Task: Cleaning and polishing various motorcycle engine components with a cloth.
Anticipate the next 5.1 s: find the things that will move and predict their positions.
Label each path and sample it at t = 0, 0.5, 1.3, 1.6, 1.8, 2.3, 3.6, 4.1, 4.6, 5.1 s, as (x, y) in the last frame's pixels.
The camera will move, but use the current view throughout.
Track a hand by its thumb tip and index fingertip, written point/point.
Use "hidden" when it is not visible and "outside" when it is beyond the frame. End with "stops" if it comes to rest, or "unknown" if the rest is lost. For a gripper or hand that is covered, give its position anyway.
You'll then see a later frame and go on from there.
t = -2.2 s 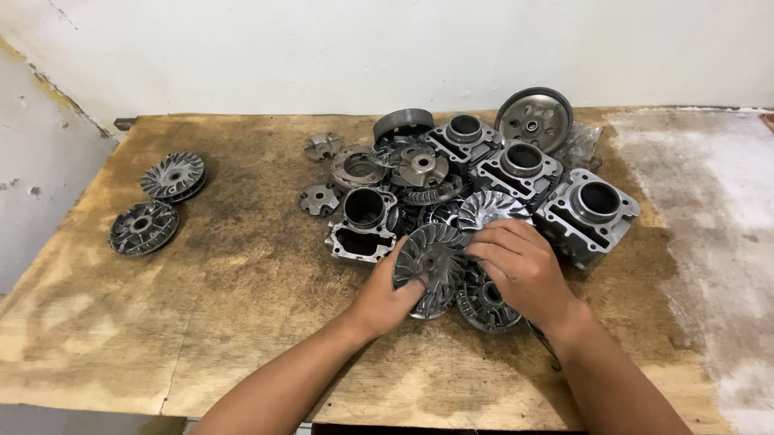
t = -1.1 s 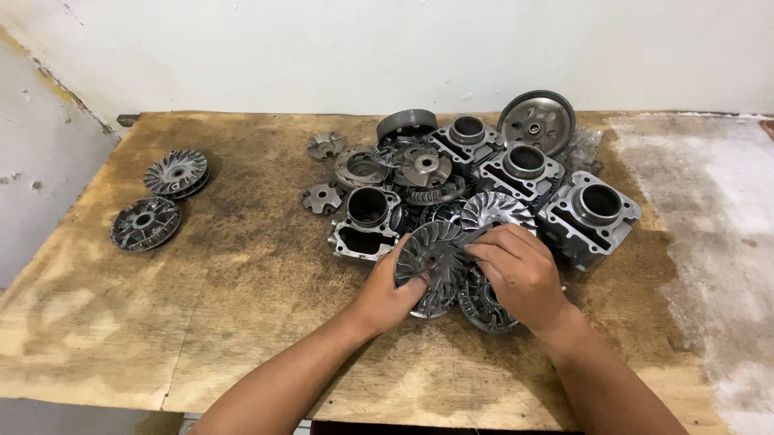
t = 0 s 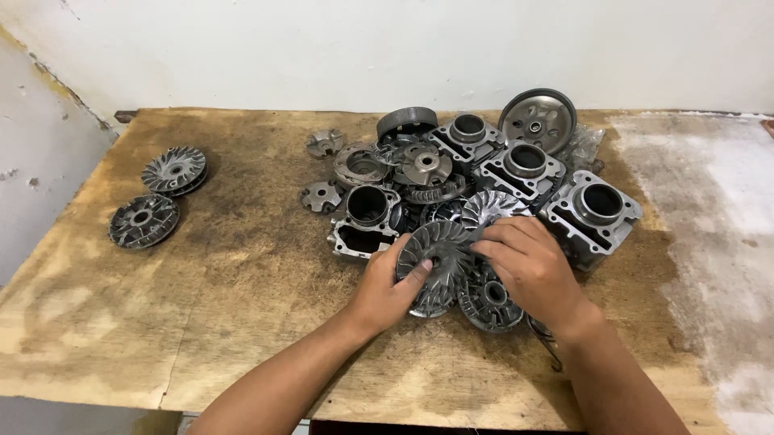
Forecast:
dark gray abrasive cloth: (476, 237) (467, 247) (454, 262) (495, 230) (487, 230) (446, 238) (462, 255) (450, 229) (465, 240) (448, 238)
left hand: (433, 268)/(438, 257) (426, 267)/(435, 257) (432, 273)/(437, 258) (426, 255)/(432, 237) (426, 260)/(432, 238) (426, 262)/(434, 246) (444, 275)/(447, 261) (427, 267)/(431, 254) (432, 268)/(432, 249) (430, 283)/(444, 254)
right hand: (486, 242)/(477, 246) (480, 244)/(475, 247) (464, 263)/(462, 270) (490, 240)/(496, 242) (486, 243)/(488, 247) (442, 282)/(442, 260) (465, 265)/(462, 247) (441, 277)/(450, 244) (459, 262)/(472, 231) (453, 271)/(443, 258)

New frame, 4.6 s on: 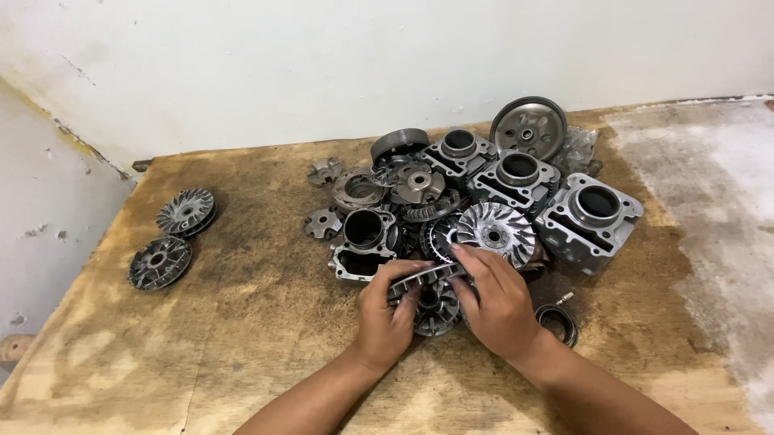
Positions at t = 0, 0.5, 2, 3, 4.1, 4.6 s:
dark gray abrasive cloth: (452, 255) (435, 255) (448, 251) (448, 253) (448, 246) (436, 242)
left hand: (424, 285)/(421, 267) (424, 300)/(434, 270) (432, 287)/(432, 261) (428, 281)/(433, 266) (438, 292)/(441, 268) (428, 286)/(431, 268)
right hand: (450, 277)/(456, 247) (444, 287)/(431, 275) (454, 271)/(449, 240) (448, 271)/(444, 245) stops

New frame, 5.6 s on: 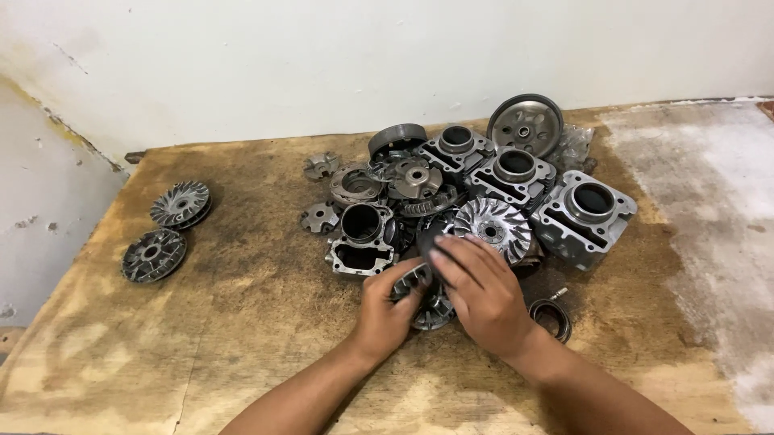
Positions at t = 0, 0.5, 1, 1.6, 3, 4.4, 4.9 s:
finned metal pulley disc: (414, 280) (431, 281) (418, 280) (374, 261) (408, 234) (156, 267) (92, 226)
dark gray abrasive cloth: (431, 242) (459, 245) (449, 253) (457, 258) (388, 282) stops
left hand: (430, 282)/(433, 266) (392, 253)/(423, 247) (371, 246)/(423, 243) (318, 255)/(368, 219) (382, 259)/(361, 198) (115, 312)/(92, 264) (61, 260)/(29, 222)
right hand: (444, 268)/(431, 249) (453, 266)/(455, 236) (446, 266)/(441, 244) (465, 253)/(450, 241) (447, 271)/(457, 227) (170, 286)/(173, 254) (111, 239)/(118, 212)

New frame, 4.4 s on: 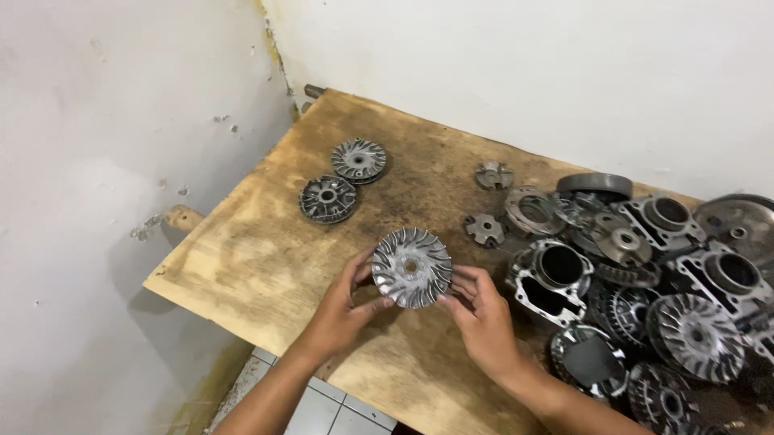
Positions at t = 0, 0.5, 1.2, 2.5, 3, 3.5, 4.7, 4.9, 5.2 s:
finned metal pulley disc: (411, 267) (347, 191) (360, 161) (502, 223) stops
left hand: (389, 304)/(376, 246) (338, 223)/(324, 177) (345, 181)/(339, 159) (359, 185)/(348, 156) (442, 313)/(426, 249) outside outside outside outside
right hand: (442, 302)/(449, 271) (377, 221)/(389, 197) (381, 185)/(394, 174) (390, 206)/(411, 189) (478, 338)/(471, 283) outside outside outside outside

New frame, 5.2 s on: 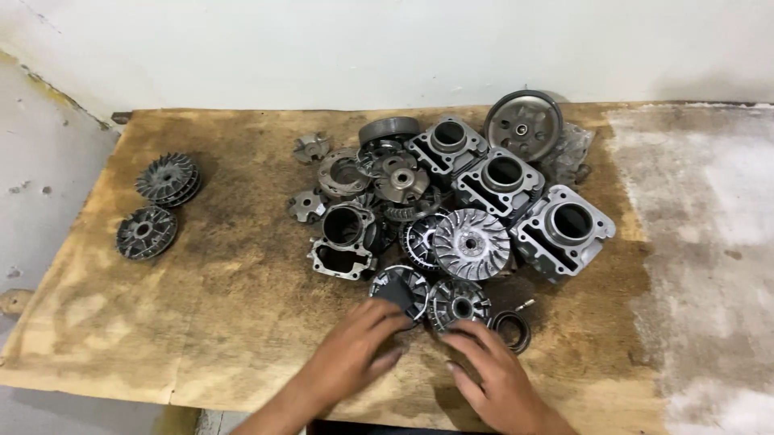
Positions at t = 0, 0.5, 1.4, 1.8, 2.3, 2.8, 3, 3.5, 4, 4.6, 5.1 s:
dark gray abrasive cloth: (394, 295) hidden hidden (421, 283) (437, 302) (432, 289) (441, 293) (486, 274) (493, 305) (493, 312) (486, 315)
left hand: (404, 350)/(412, 323) (431, 307)/(436, 280) (417, 316)/(431, 270) (418, 297)/(418, 273) (419, 297)/(418, 291) (415, 291)/(404, 266) (415, 295)/(412, 270) (439, 320)/(437, 285) (449, 356)/(448, 282) (458, 365)/(449, 286) (457, 365)/(455, 282)
right hand: (450, 369)/(444, 337) (465, 279)/(462, 263) (459, 283)/(454, 262) (446, 301)/(448, 280) (442, 307)/(456, 299) (437, 306)/(433, 298) (438, 305)/(439, 299) (482, 274)/(484, 274) (501, 304)/(500, 310) (499, 312)/(487, 313) (487, 309)/(467, 308)

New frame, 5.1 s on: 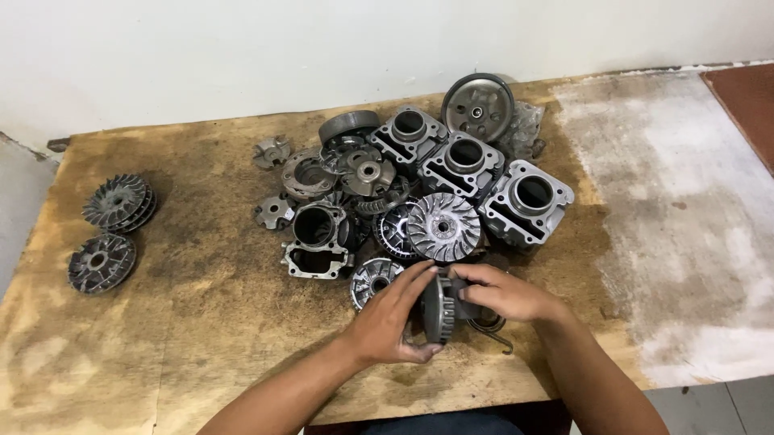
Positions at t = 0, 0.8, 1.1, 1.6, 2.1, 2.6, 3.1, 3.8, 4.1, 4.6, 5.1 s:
dark gray abrasive cloth: (464, 298) (410, 278) (390, 284) (386, 289) (387, 293) (394, 291) (382, 301) (382, 296) (387, 298) (393, 291) (382, 294)
ribbed variator pulley with hub: (440, 308) (373, 281) (361, 280) (355, 284) (358, 282) (355, 276) (350, 274) (359, 274) (349, 268) (349, 266) (363, 272)
left hand: (439, 351)/(432, 268) (346, 277)/(388, 254) (348, 285)/(392, 268) (349, 290)/(393, 289) (357, 296)/(399, 283) (353, 293)/(398, 279) (347, 282)/(382, 250) (353, 284)/(390, 285) (343, 277)/(383, 241) (342, 275)/(377, 237) (351, 284)/(388, 271)
right hand: (465, 292)/(446, 293) (415, 282)/(409, 284) (399, 295)/(386, 286) (397, 299)/(386, 292) (394, 315)/(385, 291) (395, 307)/(391, 280) (382, 323)/(377, 295) (377, 322)/(382, 283) (384, 317)/(386, 284) (390, 308)/(393, 270) (378, 324)/(380, 282)

